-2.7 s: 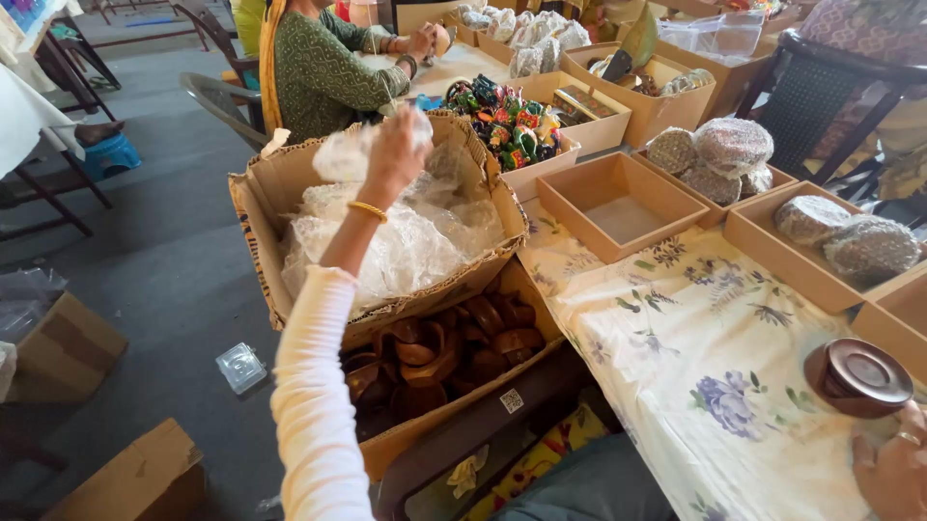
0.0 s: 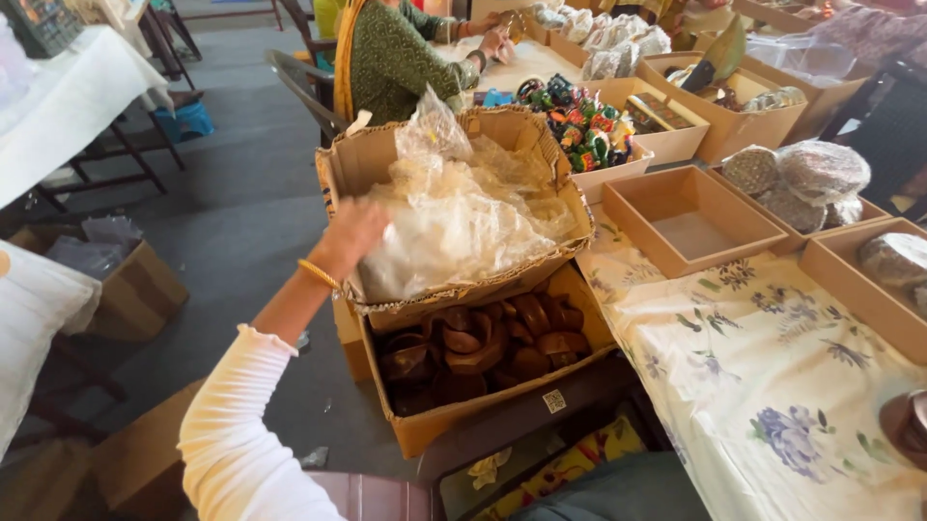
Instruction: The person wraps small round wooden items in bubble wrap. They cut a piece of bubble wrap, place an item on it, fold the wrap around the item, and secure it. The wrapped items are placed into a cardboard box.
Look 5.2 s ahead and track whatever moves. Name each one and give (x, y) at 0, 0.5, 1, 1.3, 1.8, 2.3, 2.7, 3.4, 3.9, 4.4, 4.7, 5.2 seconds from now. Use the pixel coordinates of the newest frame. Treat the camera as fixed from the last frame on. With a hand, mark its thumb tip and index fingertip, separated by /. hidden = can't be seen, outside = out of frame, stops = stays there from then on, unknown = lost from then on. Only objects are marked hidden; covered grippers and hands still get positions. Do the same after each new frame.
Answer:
small bubble wrap sheet: hidden (299, 163) (388, 261) (388, 261) (380, 245) (374, 199) (683, 278) outside outside outside outside outside
large crumpled bunch of bubble wrap: (442, 210) (426, 199) (453, 206) (460, 209) (441, 190) (470, 191) (683, 210) stops
left hand: (371, 224)/(377, 222) (387, 140)/(378, 141) (497, 313)/(511, 297) (499, 329)/(507, 303) (373, 244)/(364, 230) (365, 248)/(371, 218) (640, 278)/(655, 255) outside outside outside outside outside

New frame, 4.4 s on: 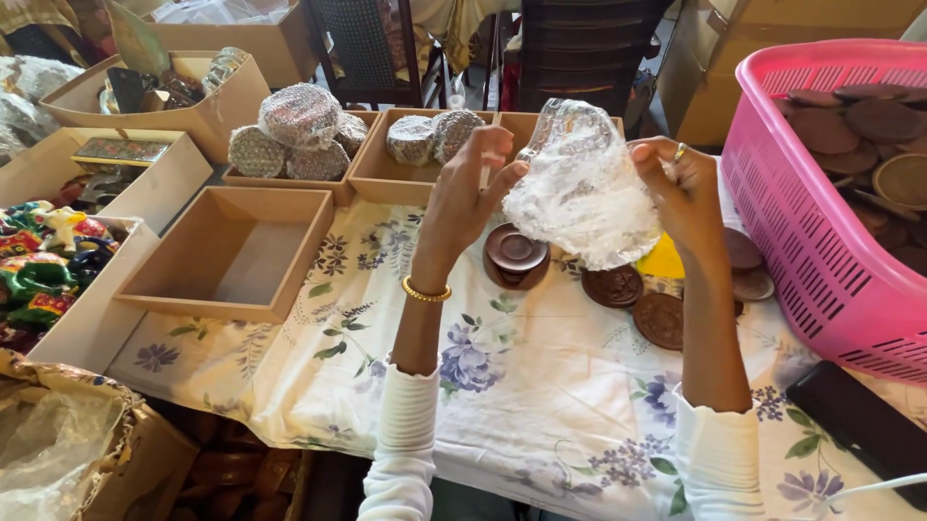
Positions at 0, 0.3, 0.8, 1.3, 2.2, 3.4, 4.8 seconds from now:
small bubble wrap sheet: (582, 188) (565, 191) (561, 195) (536, 206) (486, 213) (548, 197) (544, 178)
left hand: (524, 164)/(516, 146) (525, 155)/(515, 165) (496, 144)/(504, 159) (477, 137)/(495, 150) (498, 178)/(507, 166) (525, 203)/(526, 156) (451, 148)/(466, 146)
right hand: (638, 151)/(625, 162) (605, 165)/(608, 164) (641, 143)/(641, 157) (590, 167)/(602, 172) (581, 197)/(593, 150) (593, 170)/(590, 166) (583, 169)/(618, 126)

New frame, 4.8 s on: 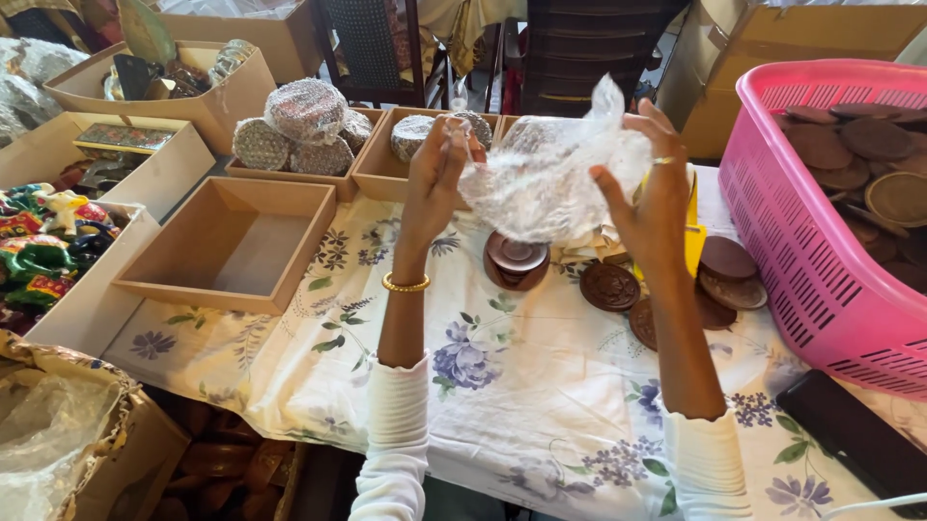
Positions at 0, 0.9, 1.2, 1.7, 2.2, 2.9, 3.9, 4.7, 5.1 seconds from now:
small bubble wrap sheet: (553, 174) (496, 242) (515, 259) (574, 235) (577, 229) (566, 233) (561, 241) stops
left hand: (463, 142)/(477, 142) (442, 151)/(457, 149) (436, 290)/(430, 274) (485, 499)/(487, 485) (542, 442)/(540, 418) (522, 470)/(523, 438) unknown
right hand: (590, 167)/(625, 128) (532, 285)/(527, 246) (553, 254)/(561, 234) (577, 274)/(577, 260) (578, 277)/(575, 255) (564, 282)/(565, 256) (555, 282)/(563, 259) stops

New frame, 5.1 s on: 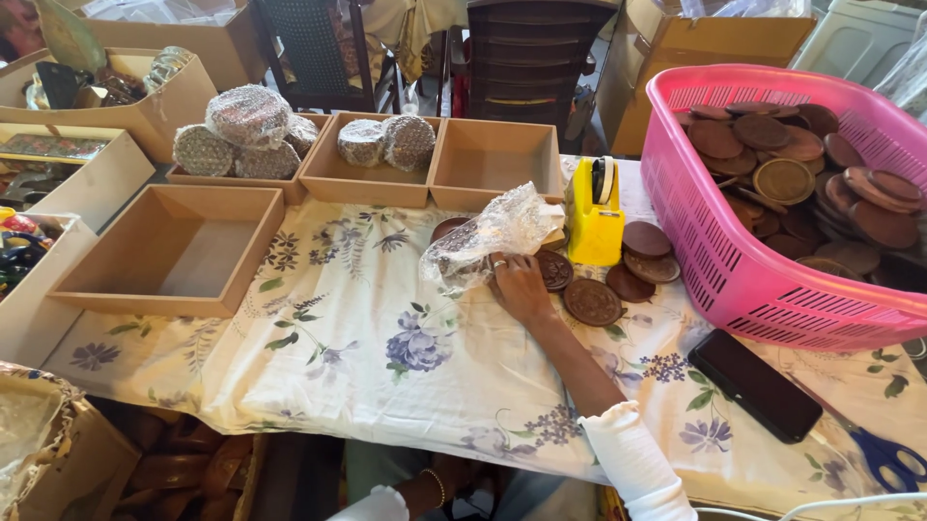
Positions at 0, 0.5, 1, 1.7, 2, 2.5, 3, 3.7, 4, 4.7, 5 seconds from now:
small bubble wrap sheet: (492, 236) (491, 236) (498, 235) (520, 238) (513, 230) (553, 240) (509, 244) (505, 242) (502, 234) (517, 213) (521, 217)
blue-handled scissors: (866, 440) (866, 440) (866, 440) (866, 440) (895, 459) outside (926, 508) outside (701, 354) (506, 286) (506, 286)
right hand: (489, 279)/(495, 253) (490, 278)/(494, 254) (496, 276)/(502, 253) (517, 283)/(523, 268) (517, 280)/(522, 266) (518, 283)/(522, 269) (512, 287)/(518, 273) (506, 286)/(508, 265) (505, 271)/(508, 250) (543, 222)/(542, 211) (544, 257)/(532, 242)

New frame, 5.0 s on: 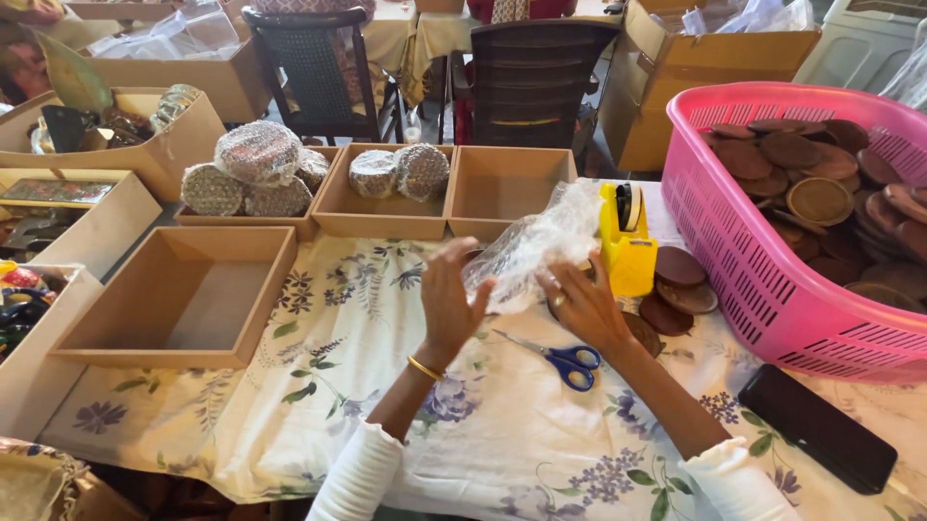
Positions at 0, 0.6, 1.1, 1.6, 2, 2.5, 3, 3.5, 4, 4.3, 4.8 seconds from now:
small bubble wrap sheet: (533, 249) (485, 269) (458, 264) (468, 255) (441, 268) (420, 279) (458, 292) (447, 293) (452, 307) (452, 305) (441, 299)
left hand: (504, 285)/(477, 245) (441, 249)/(440, 254) (377, 249)/(392, 259) (431, 251)/(437, 252) (386, 258)/(358, 249) (457, 275)/(472, 246) (479, 284)/(479, 276) (502, 299)/(503, 281) (475, 282)/(477, 267) (462, 262)/(459, 253) (469, 271)/(465, 263)
right hand: (558, 288)/(545, 273) (539, 319)/(527, 305) (536, 310)/(536, 291) (541, 308)/(547, 294) (515, 326)/(515, 315) (514, 337)/(508, 327) (538, 303)/(560, 287) (536, 303)/(547, 284) (535, 310)/(545, 290) (534, 316)/(546, 293) (529, 311)/(531, 295)

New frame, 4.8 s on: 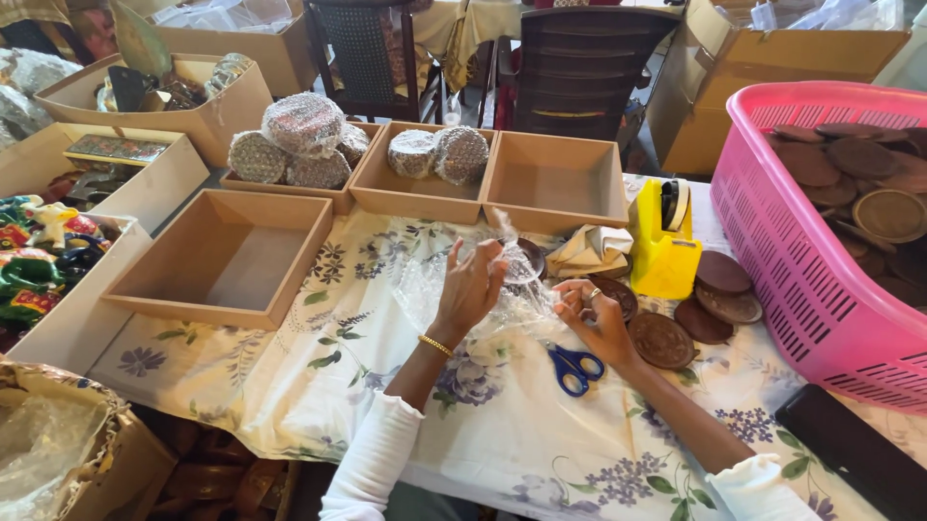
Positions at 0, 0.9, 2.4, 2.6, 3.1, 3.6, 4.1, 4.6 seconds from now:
small bubble wrap sheet: (471, 287) (491, 299) (487, 281) (489, 286) (479, 301) (481, 306) (498, 305) (494, 292)
left hand: (501, 261)/(498, 252) (534, 286)/(524, 286) (496, 267)/(496, 246) (500, 274)/(501, 248) (522, 299)/(533, 274) (539, 314)/(548, 308) (537, 313)/(545, 309) (502, 280)/(503, 263)
right hand: (559, 306)/(562, 291) (590, 280)/(589, 281) (567, 296)/(587, 269) (568, 298)/(587, 264) (567, 300)/(565, 281) (571, 294)/(571, 292) (634, 269)/(628, 270) (607, 295)/(618, 291)

